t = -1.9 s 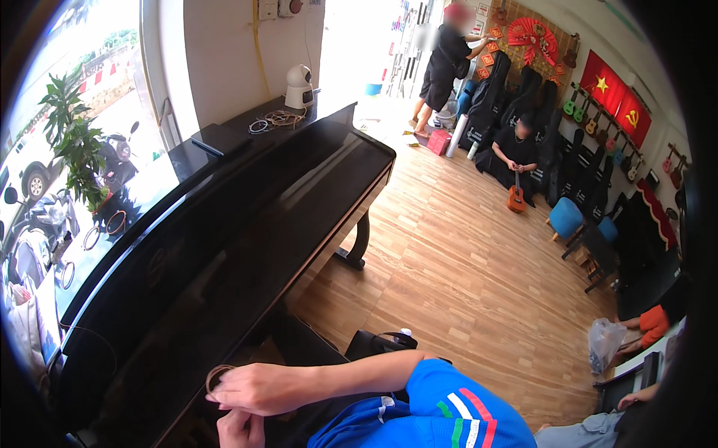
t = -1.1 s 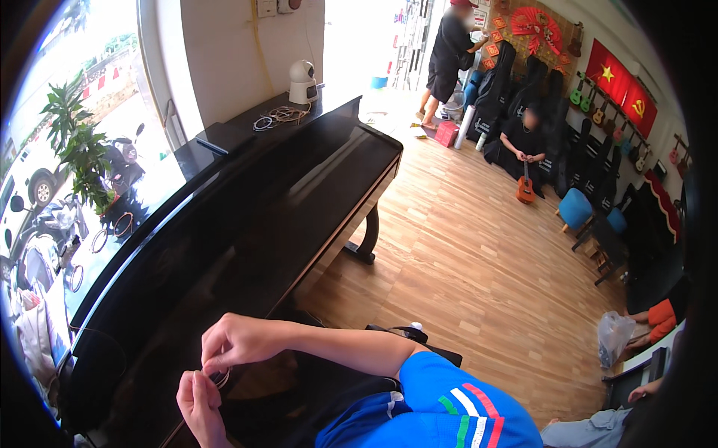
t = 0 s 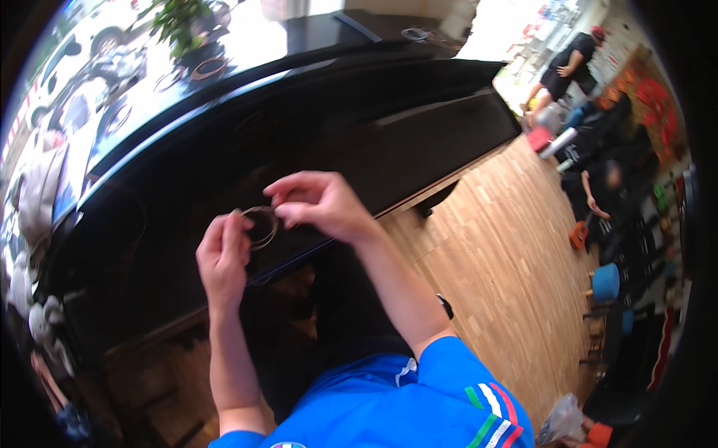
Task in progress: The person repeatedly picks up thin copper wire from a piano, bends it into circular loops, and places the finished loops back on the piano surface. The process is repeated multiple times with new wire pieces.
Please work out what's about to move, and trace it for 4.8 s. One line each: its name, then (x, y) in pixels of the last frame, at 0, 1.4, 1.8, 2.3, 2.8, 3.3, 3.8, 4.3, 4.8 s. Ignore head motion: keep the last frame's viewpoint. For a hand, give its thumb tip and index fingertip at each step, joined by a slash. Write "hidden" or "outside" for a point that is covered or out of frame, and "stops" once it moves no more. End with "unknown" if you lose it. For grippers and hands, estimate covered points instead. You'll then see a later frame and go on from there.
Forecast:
coiled copper wire loop: (258, 227) (257, 230) (253, 227) (260, 225) (268, 218) (258, 216) (259, 217) (261, 214) (270, 208)
left hand: (232, 217)/(248, 224) (234, 220)/(249, 227) (228, 221)/(246, 229) (237, 220)/(251, 220) (238, 264)/(253, 258) (233, 244)/(238, 232) (227, 225)/(230, 217) (255, 230)/(248, 225) (270, 231)/(253, 211)
right hand: (283, 209)/(270, 190) (272, 231)/(258, 200) (272, 223)/(261, 206) (275, 214)/(268, 208) (282, 199)/(282, 199) (281, 203)/(282, 205) (281, 205)/(282, 208) (284, 203)/(285, 206) (292, 195)/(289, 198)

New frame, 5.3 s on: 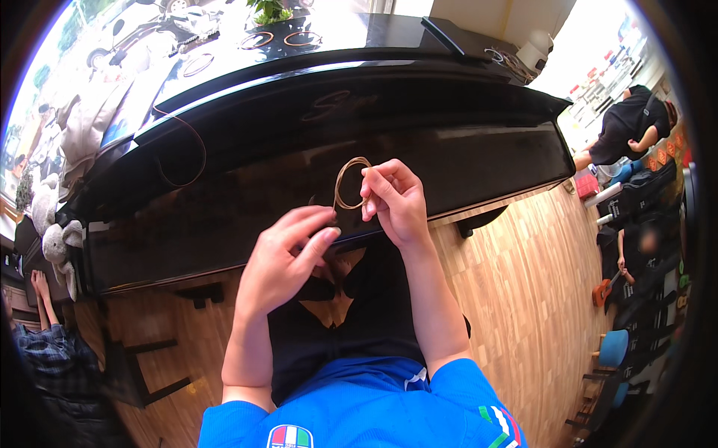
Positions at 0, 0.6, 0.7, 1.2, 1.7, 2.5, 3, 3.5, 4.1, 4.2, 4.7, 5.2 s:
coiled copper wire loop: (353, 184) (302, 175) (288, 170) (310, 171) (327, 190) (333, 193) (338, 199) (340, 201) (339, 197) stops
left hand: (329, 231)/(335, 216) (267, 176)/(294, 174) (254, 177)/(279, 170) (292, 179)/(305, 171) (309, 188)/(319, 176) (319, 192)/(329, 180) (326, 197)/(337, 192) (322, 189)/(332, 185) (321, 192)/(327, 184) (322, 192)/(326, 183) (315, 190)/(321, 181) (315, 192)/(323, 180)
right hand: (374, 173)/(370, 175) (339, 207)/(335, 191) (334, 211)/(331, 199) (360, 173)/(356, 154) (342, 184)/(348, 184) (348, 171)/(339, 160) (357, 162)/(352, 156) (358, 183)/(354, 167) (360, 184)/(363, 153) (364, 182)/(365, 153) (362, 179)/(360, 166) (354, 209)/(341, 198)

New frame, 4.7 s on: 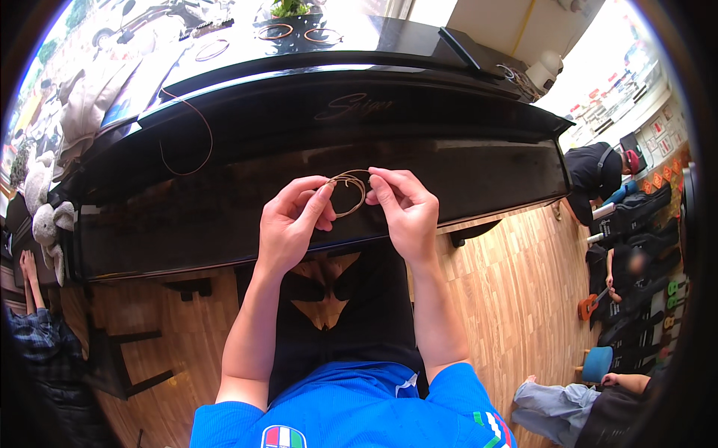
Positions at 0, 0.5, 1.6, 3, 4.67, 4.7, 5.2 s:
coiled copper wire loop: (347, 194) (346, 199) (339, 192) (347, 198) (359, 219) (360, 219) (355, 215)
left hand: (325, 190)/(331, 182) (325, 192)/(333, 181) (314, 184)/(324, 178) (345, 201)/(342, 174) (349, 217)/(351, 193) (349, 217)/(351, 194) (345, 204)/(341, 192)
right hand: (372, 184)/(371, 170) (365, 213)/(351, 201) (356, 202)/(354, 174) (371, 196)/(362, 183) (384, 199)/(375, 190) (384, 199)/(376, 190) (376, 204)/(365, 194)

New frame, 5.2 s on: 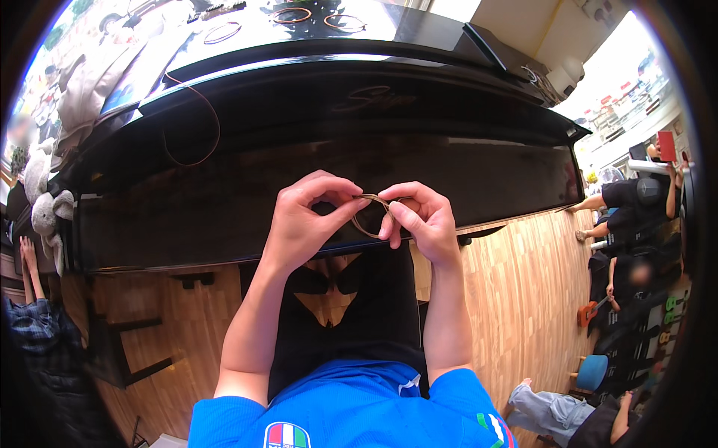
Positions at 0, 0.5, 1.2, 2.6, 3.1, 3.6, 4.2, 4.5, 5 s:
coiled copper wire loop: (371, 216) (373, 200) (374, 210) (374, 219) stops
left hand: (361, 204)/(357, 191) (349, 193)/(355, 172) (355, 201)/(363, 186) (354, 215)/(359, 206) (349, 206)/(365, 198) (359, 222)/(368, 202) (357, 212)/(365, 204) (357, 209)/(363, 200) (356, 212)/(366, 196)

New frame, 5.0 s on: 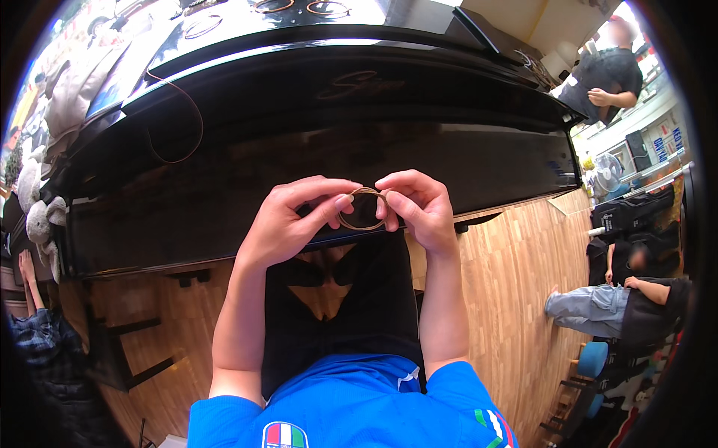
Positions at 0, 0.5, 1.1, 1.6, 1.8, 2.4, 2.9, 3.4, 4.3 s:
coiled copper wire loop: (362, 208) (349, 181) (386, 161) (571, 89) (570, 76) (513, 35) stops
thin silver wire coil: (524, 59) (524, 59) (524, 59) (524, 59) (524, 59) (524, 59) (524, 59) (514, 48) (522, 53)
left hand: (346, 202)/(356, 185) (323, 180)/(332, 160) (319, 171)/(317, 143) (330, 182)/(331, 160) (328, 180)/(328, 161) (313, 181)/(312, 169) (320, 187)/(316, 173) (310, 185)/(313, 173) (315, 189)/(318, 179)
right hand: (390, 196)/(379, 182) (376, 194)/(373, 180) (401, 170)/(392, 166) (572, 101)/(565, 101) (567, 85)/(562, 84) (513, 35)/(516, 42) (529, 62)/(525, 57) (512, 56)/(509, 50) (544, 54)/(542, 52)

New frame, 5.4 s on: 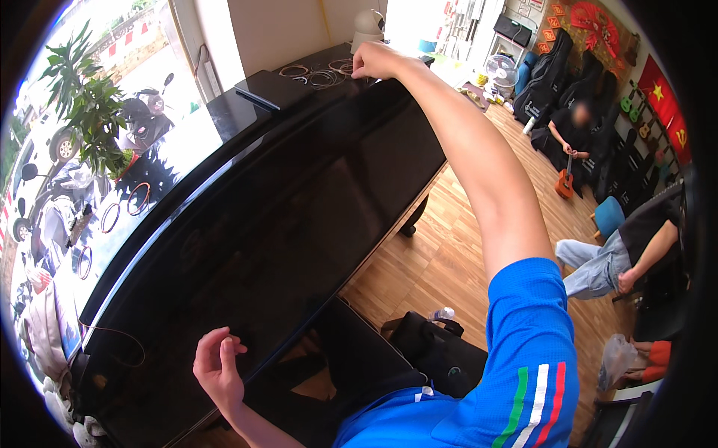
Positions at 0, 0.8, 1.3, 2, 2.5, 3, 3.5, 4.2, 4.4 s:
loose copper wire coil: (346, 68) (344, 68) (346, 63) (352, 62) (351, 63) (348, 48) (353, 59) stops
right hand: (355, 75)/(358, 72) (360, 57)/(362, 51) (357, 53)/(367, 40) (353, 61)/(361, 59) (344, 61)/(351, 63) (357, 34)/(360, 40) (349, 37)/(351, 40) (347, 68)/(351, 64) (362, 81)/(364, 78)

